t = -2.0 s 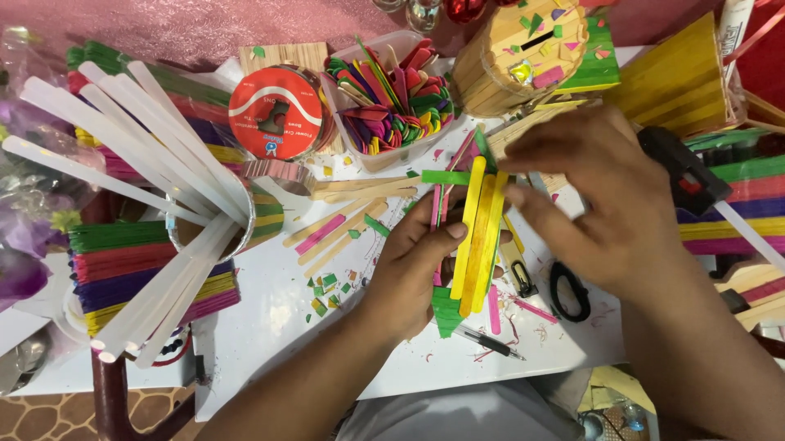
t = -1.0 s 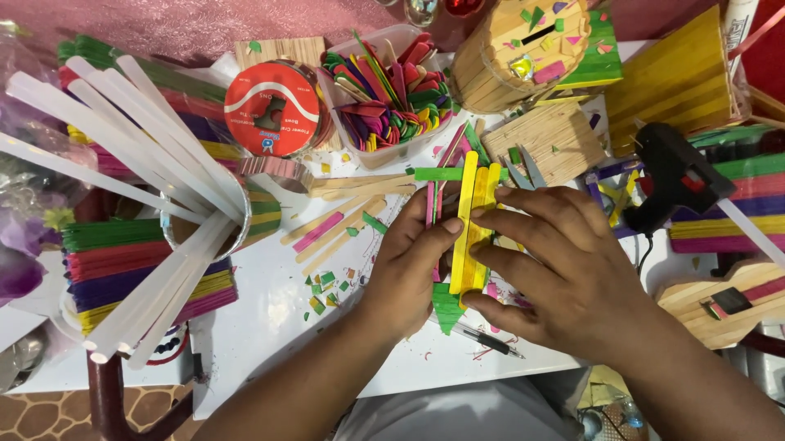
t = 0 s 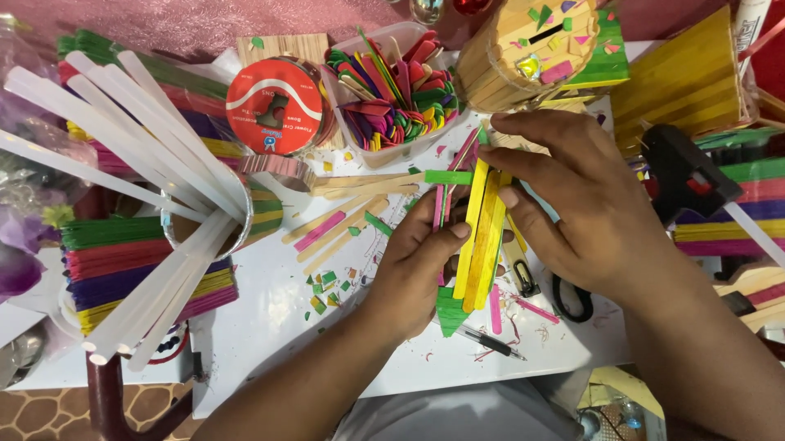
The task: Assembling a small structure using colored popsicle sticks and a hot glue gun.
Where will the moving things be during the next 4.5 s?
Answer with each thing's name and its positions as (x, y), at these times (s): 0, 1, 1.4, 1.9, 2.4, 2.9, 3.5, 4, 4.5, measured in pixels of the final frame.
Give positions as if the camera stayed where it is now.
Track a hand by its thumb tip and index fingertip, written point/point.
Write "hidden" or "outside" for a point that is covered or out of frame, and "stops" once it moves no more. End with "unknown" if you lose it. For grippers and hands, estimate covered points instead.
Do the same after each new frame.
green and pink popsicle stick structure: (462, 236) (463, 237) (441, 216) (434, 211) (410, 201) (483, 260) (481, 262) (479, 261) (477, 257)
yellow popsicle stick: (471, 228) (471, 239) (447, 223) (439, 217) (415, 207) (493, 267) (489, 265) (487, 263) (485, 260)
dark yellow popsicle stick: (482, 240) (482, 244) (461, 222) (453, 216) (430, 206) (504, 271) (500, 268) (498, 266) (496, 263)
yellow popsicle stick: (493, 241) (493, 244) (475, 220) (466, 213) (444, 202) (516, 271) (511, 269) (509, 266) (507, 262)
left hand: (465, 226)/(478, 193) (468, 226)/(479, 189) (443, 213)/(451, 171) (431, 204)/(444, 163) (409, 194)/(419, 147) (492, 253)/(509, 222) (491, 249)/(507, 226) (488, 247)/(503, 219) (486, 243)/(500, 215)
right hand: (505, 190)/(487, 155) (506, 202)/(491, 169) (538, 214)/(527, 201) (481, 236)/(501, 234) (515, 223)/(522, 222) (469, 74)/(458, 80) (381, 126)/(380, 125) (402, 107)/(395, 104) (382, 49)/(351, 50)

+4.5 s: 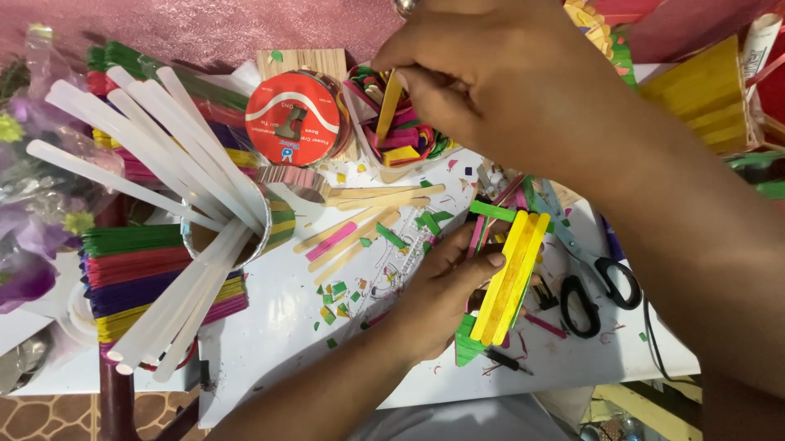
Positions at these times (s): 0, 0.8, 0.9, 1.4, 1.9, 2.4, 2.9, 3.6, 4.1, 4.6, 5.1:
green and pink popsicle stick structure: (492, 272) (490, 268) (490, 268) (486, 261) (487, 257) (484, 256) (478, 251) (477, 252) (483, 257) stops
yellow popsicle stick: (499, 276) (497, 273) (496, 273) (492, 266) (492, 262) (492, 259) (486, 250) (487, 255) (489, 263) stops
dark yellow popsicle stick: (510, 278) (508, 277) (507, 277) (503, 269) (504, 260) (503, 259) (497, 250) (499, 255) (501, 263) stops
yellow popsicle stick: (521, 278) (519, 277) (519, 277) (514, 266) (514, 253) (514, 255) (507, 247) (509, 250) (513, 261) stops
yellow popsicle stick: (389, 105) (409, 106) (417, 105) (595, 198) (504, 258) (481, 257) (472, 255) (473, 259) (476, 262) stops
left hand: (501, 259)/(514, 231) (497, 254)/(517, 230) (494, 252)/(512, 230) (475, 235)/(498, 216) (476, 235)/(495, 221) (476, 233)/(496, 217) (460, 225)/(487, 222) (468, 238)/(486, 223) (476, 256)/(495, 218) (481, 256)/(498, 219) (480, 252)/(497, 227)
right hand: (413, 71)/(384, 72) (524, 70)/(489, 83) (515, 26)/(527, 77) (699, 288)/(682, 251) (499, 345)/(521, 349) (469, 345)/(477, 335) (456, 347)/(479, 323) (475, 342)/(483, 324) (521, 293)/(524, 261) (520, 295)/(524, 260) (494, 312)/(489, 282)

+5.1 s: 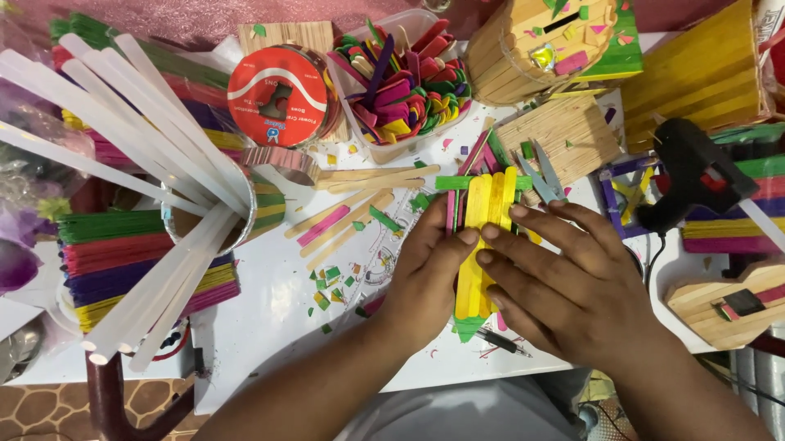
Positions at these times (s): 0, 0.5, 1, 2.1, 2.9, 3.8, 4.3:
left hand: (472, 233)/(490, 206) (484, 235)/(493, 199) (482, 240)/(492, 201) (488, 246)/(486, 205) (489, 250)/(476, 168) (472, 232)/(482, 173) (470, 218)/(488, 161)
right hand: (487, 294)/(482, 263) (490, 292)/(490, 266) (490, 291)/(491, 267) (489, 287)/(491, 265) (490, 287)/(489, 263) (492, 286)/(492, 266) (501, 283)/(494, 261)

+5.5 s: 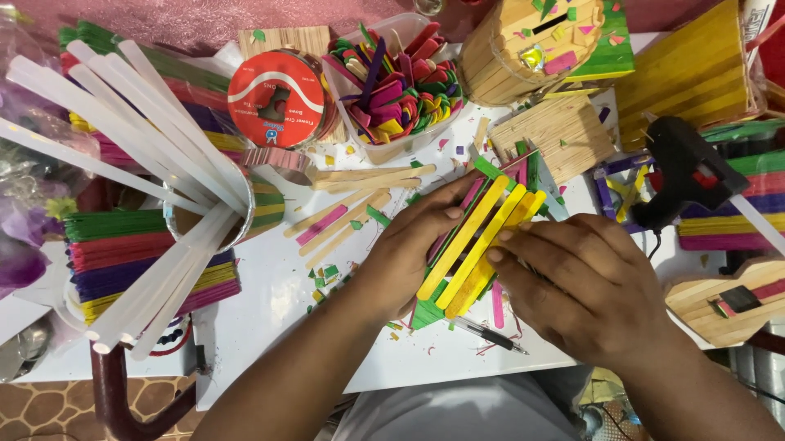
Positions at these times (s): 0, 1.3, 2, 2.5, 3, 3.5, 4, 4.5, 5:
green and pink popsicle stick structure: (472, 240) (483, 241) (483, 240) (483, 240) (480, 239) (482, 240) (484, 239) (480, 240) (478, 225)
yellow popsicle stick: (481, 246) (482, 240) (487, 244) (483, 248) (484, 255) (487, 253) (499, 248) (472, 266) (536, 228)
dark yellow popsicle stick: (489, 255) (494, 250) (496, 251) (484, 267) (482, 278) (482, 279) (483, 279) (479, 284) (498, 236)
yellow popsicle stick: (464, 238) (473, 240) (472, 243) (475, 249) (476, 238) (475, 239) (472, 238) (469, 235) (459, 224)
left hand: (457, 212)/(480, 175) (489, 237)/(496, 180) (472, 238)/(491, 180) (474, 236)/(490, 181) (467, 229)/(488, 173) (470, 238)/(492, 175) (472, 242)/(508, 190) (464, 232)/(493, 179) (457, 233)/(479, 170)
right hand: (502, 280)/(495, 259) (508, 287)/(502, 266) (495, 293)/(494, 250) (490, 288)/(498, 254) (484, 291)/(484, 245) (489, 290)/(482, 241) (520, 285)/(517, 245) (496, 254)/(476, 240) (544, 263)/(555, 247)

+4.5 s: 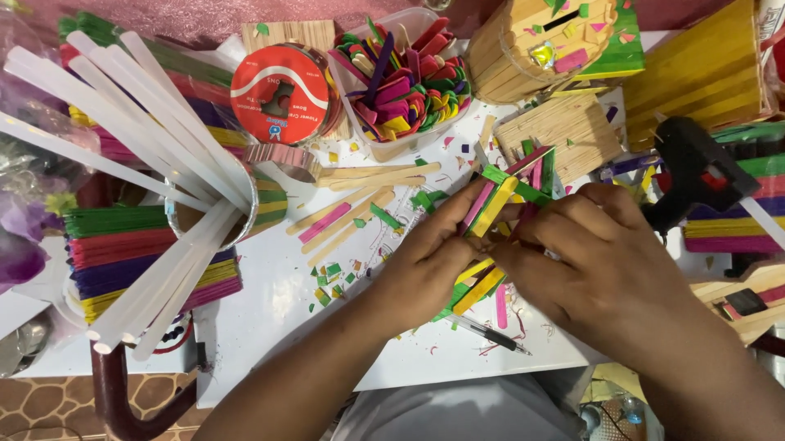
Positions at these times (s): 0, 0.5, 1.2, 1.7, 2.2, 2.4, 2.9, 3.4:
green and pink popsicle stick structure: (486, 240) (484, 225) stops
yellow popsicle stick: (478, 267) (544, 229) (489, 231) (476, 226) stops
dark yellow popsicle stick: (485, 284) (505, 236) (510, 226) (508, 228) stops
yellow popsicle stick: (475, 235) (465, 223) stops
left hand: (470, 232)/(500, 178) (463, 233)/(486, 169) (462, 230)/(489, 174) (464, 229)/(493, 170) (458, 229)/(461, 168) (460, 227)/(467, 164) (465, 229)/(474, 164) (475, 237)/(484, 163)
right hand: (503, 255)/(483, 241) (552, 264)/(563, 249) (482, 252)/(485, 243) (472, 243)/(476, 234) (465, 249)/(477, 228) (467, 249)/(478, 224) (465, 248)/(476, 225) (515, 239)/(486, 229)

